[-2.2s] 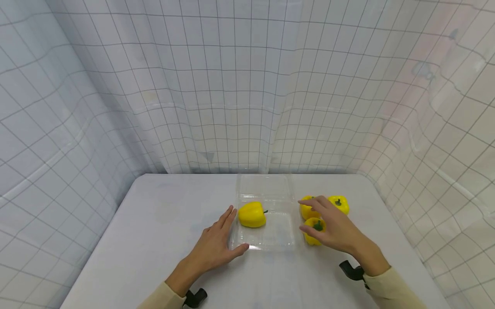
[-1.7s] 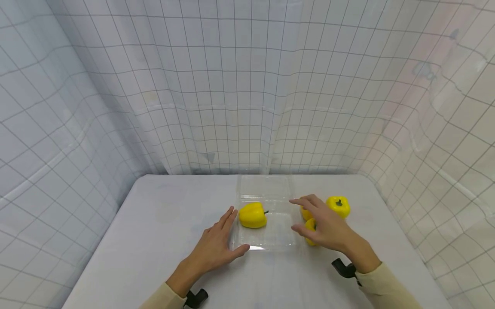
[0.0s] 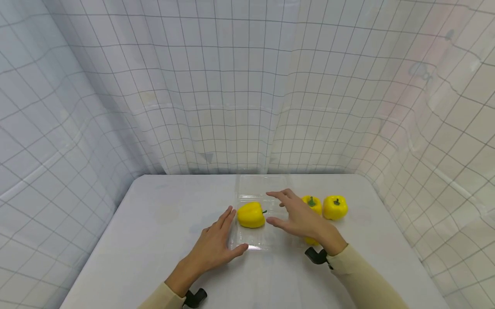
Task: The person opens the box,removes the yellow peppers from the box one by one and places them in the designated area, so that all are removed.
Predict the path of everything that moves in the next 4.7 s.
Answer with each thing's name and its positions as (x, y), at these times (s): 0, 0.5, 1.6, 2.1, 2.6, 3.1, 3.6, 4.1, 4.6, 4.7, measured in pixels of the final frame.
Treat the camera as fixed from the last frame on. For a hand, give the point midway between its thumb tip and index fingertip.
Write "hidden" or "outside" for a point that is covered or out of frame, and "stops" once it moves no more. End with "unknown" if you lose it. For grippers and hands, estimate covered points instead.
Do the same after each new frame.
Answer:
right hand: (259, 207) (252, 209) (245, 213) stops

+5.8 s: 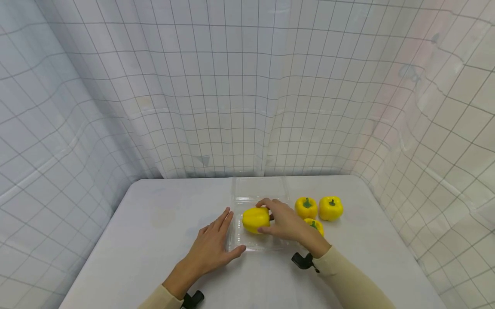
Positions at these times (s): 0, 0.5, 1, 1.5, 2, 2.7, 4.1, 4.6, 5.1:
yellow bell pepper: (256, 220) (260, 219) (264, 217) (269, 216) (275, 216) (284, 215) (303, 209) (312, 206) (321, 206)
right hand: (249, 219) (253, 218) (257, 217) (262, 216) (268, 215) (277, 212) (294, 206) (303, 202) (313, 202)

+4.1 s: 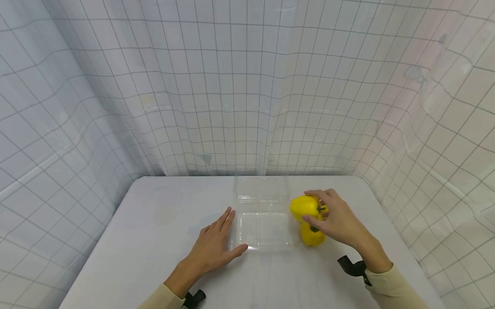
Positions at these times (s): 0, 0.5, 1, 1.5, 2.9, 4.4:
yellow bell pepper: (306, 209) (315, 206) (323, 206) (331, 207) (343, 217) (343, 226)
right hand: (297, 206) (306, 202) (315, 202) (322, 202) (330, 214) (330, 224)

